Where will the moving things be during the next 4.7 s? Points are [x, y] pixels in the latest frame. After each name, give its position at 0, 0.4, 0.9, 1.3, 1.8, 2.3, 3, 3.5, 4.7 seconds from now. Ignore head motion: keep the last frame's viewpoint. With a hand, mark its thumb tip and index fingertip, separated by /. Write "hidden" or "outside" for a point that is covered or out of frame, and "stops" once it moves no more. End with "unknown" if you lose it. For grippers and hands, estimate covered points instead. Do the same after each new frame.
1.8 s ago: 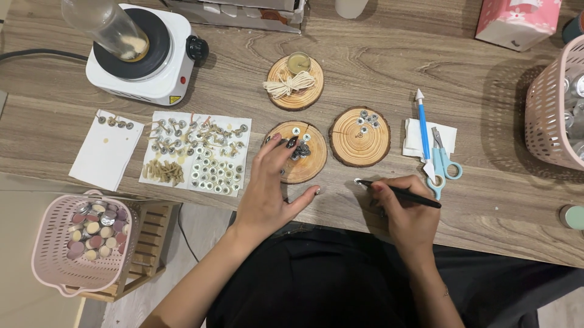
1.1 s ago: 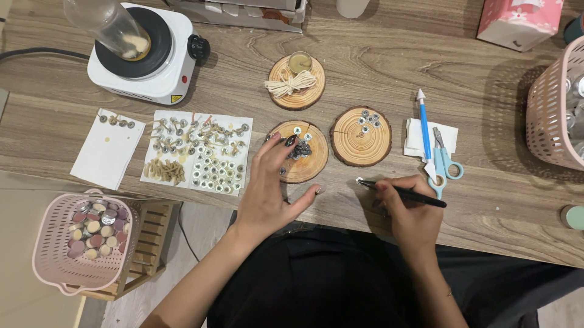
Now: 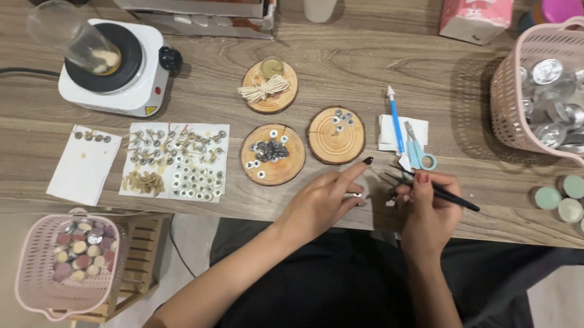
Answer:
black tweezers: [436, 190] [432, 189] [425, 187] [354, 178] [301, 188] [323, 185] [351, 182] [409, 190] [318, 160]
small metal wick tab: [358, 195] [349, 164] [339, 122] hidden hidden hidden hidden hidden hidden
small metal wick tab: [261, 174] [261, 174] [261, 174] [261, 174] [262, 180] [283, 183] [289, 190] [346, 136] hidden
left hand: [361, 204]/[363, 165] [364, 189]/[365, 158] [335, 121]/[327, 81] [244, 158]/[227, 128] [257, 192]/[237, 159] [262, 194]/[238, 158] [289, 194]/[280, 165] [342, 140]/[340, 98] [279, 176]/[250, 146]
right hand: [424, 175]/[423, 177] [419, 175]/[416, 180] [411, 174]/[407, 178] [337, 177]/[343, 166] [284, 193]/[286, 182] [301, 188]/[307, 176] [329, 183]/[335, 173] [393, 172]/[403, 170] [297, 154]/[302, 150]

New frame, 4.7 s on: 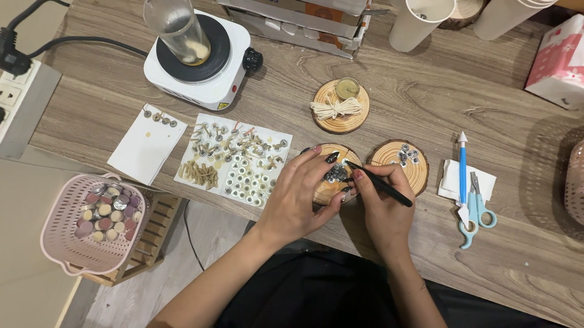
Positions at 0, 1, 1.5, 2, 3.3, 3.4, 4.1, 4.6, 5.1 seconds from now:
black tweezers: [381, 184] [385, 186] [385, 182] [388, 190] [383, 193] [386, 191] [388, 172] [396, 175] [392, 175]
left hand: [342, 194]/[329, 161] [343, 191]/[320, 146] [347, 198]/[327, 147] [346, 198]/[330, 150] [348, 195]/[331, 149] [347, 195]/[331, 149] [346, 191]/[333, 155] [345, 187]/[327, 146] [337, 183]/[321, 143]
right hand: [359, 174]/[364, 171] [363, 175]/[367, 172] [361, 173]/[366, 168] [366, 180]/[371, 176] [360, 187]/[365, 180] [362, 187]/[367, 178] [367, 172]/[370, 168] [380, 169]/[377, 173] [380, 169]/[373, 173]

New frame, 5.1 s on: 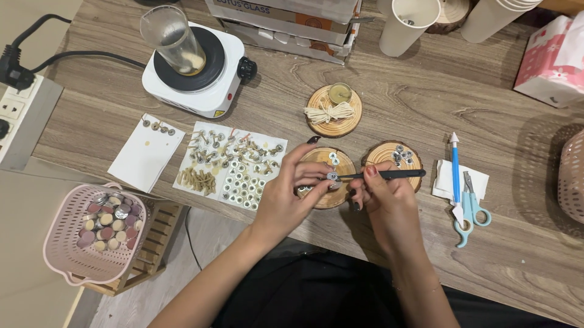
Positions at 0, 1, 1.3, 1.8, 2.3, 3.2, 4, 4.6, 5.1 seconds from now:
black tweezers: [383, 175] [409, 180] [416, 184] [465, 193] [468, 189] [465, 192] [446, 192] [369, 202] [388, 199]
small metal wick tab: [332, 176] [357, 171] [364, 173] [411, 175] [413, 172] hidden [412, 170] stops
small metal wick tab: hidden hidden hidden hidden hidden hidden hidden [332, 181] [344, 191]
left hand: [329, 184]/[312, 145] [314, 164]/[321, 150] [318, 165]/[323, 148] [351, 187]/[353, 169] [373, 191]/[373, 173] [408, 178]/[414, 166] [312, 181]/[307, 153] [323, 203]/[318, 166] [330, 203]/[330, 175]
right hand: [372, 169]/[365, 174] [394, 170]/[389, 176] [401, 175]/[396, 179] [449, 179]/[442, 184] [453, 176]/[447, 180] [446, 178]/[448, 177] [420, 183]/[424, 177] [349, 200]/[354, 192] [367, 189]/[367, 193]

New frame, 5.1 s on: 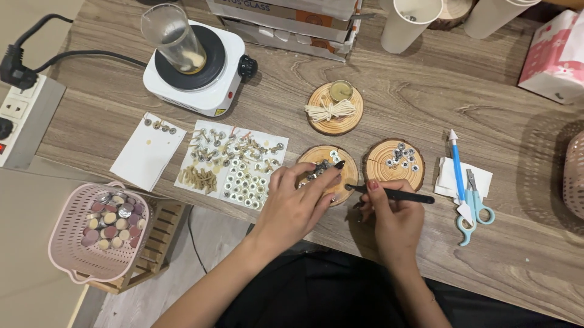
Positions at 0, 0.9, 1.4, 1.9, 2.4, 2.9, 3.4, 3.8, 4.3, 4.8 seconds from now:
black tweezers: [392, 194] [407, 193] [458, 187] [456, 186] [421, 198] [377, 188] [385, 205] [385, 209] [387, 202] [450, 191]
small metal wick tab: [349, 187] [379, 191] [405, 172] [405, 169] [405, 166] [405, 166] [405, 166] [405, 166] [405, 166] hidden
small metal wick tab: hidden hidden hidden hidden hidden [336, 175] [339, 178] [349, 191] [349, 192] [409, 167]
left hand: [334, 198]/[334, 170] [359, 205]/[351, 173] [362, 208]/[359, 176] [402, 200]/[407, 162] [339, 180]/[341, 147] [327, 197]/[326, 168] [333, 203]/[332, 175] [336, 207]/[339, 180] [337, 207]/[339, 179] [330, 202]/[334, 177]
right hand: [372, 184]/[371, 188] [409, 181]/[397, 190] [442, 172]/[432, 179] [441, 171]/[437, 172] [408, 182]/[412, 181] [359, 181]/[363, 181] [366, 200]/[373, 196] [364, 206]/[371, 201] [367, 199]/[373, 197] [424, 177]/[427, 182]

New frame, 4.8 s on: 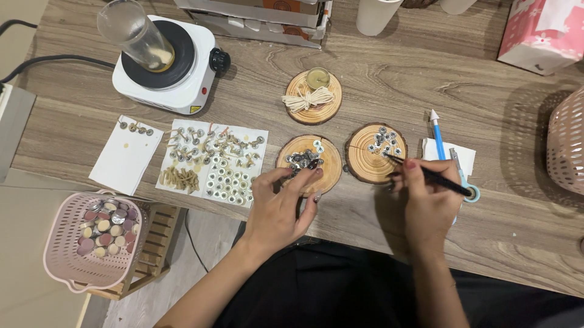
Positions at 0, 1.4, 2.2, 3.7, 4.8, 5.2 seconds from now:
black tweezers: [430, 175] [432, 191] [443, 195] [378, 192] stops
left hand: [312, 195]/[312, 169] [349, 173]/[373, 129] [383, 174]/[387, 139] [306, 173]/[307, 140] [308, 169]/[304, 141] [309, 180]/[299, 149]
right hand: [404, 163]/[407, 168] [416, 179]/[416, 180] [422, 184]/[425, 174] [356, 187]/[363, 173] [358, 182]/[364, 169] [356, 182]/[363, 168]

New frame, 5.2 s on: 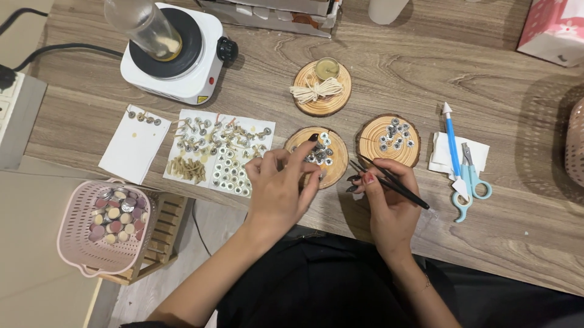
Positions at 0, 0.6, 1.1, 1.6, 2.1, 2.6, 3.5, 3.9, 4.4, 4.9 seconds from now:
black tweezers: [392, 183] [364, 188] [359, 186] [359, 184] [367, 183] [371, 180] [369, 173] [366, 170] stops
small metal wick tab: hidden [315, 181] [312, 183] [312, 185] [315, 184] [308, 177] [310, 171] [314, 172] [319, 175] [326, 173]
left hand: [318, 173]/[309, 141] [300, 185]/[290, 158] [306, 191]/[299, 164] [312, 195]/[301, 166] [309, 192]/[299, 165] [306, 186]/[297, 164] [310, 181]/[299, 158] [313, 184]/[302, 161] [316, 187]/[305, 164] [321, 189]/[302, 149]
right hand: [368, 176]/[375, 162] [343, 191]/[344, 174] [339, 186]/[339, 176] [341, 186]/[337, 180] [350, 182]/[343, 176] [351, 174]/[347, 172] [353, 170]/[349, 169] [351, 166]/[346, 166] [351, 166]/[346, 168] [362, 166]/[355, 169]

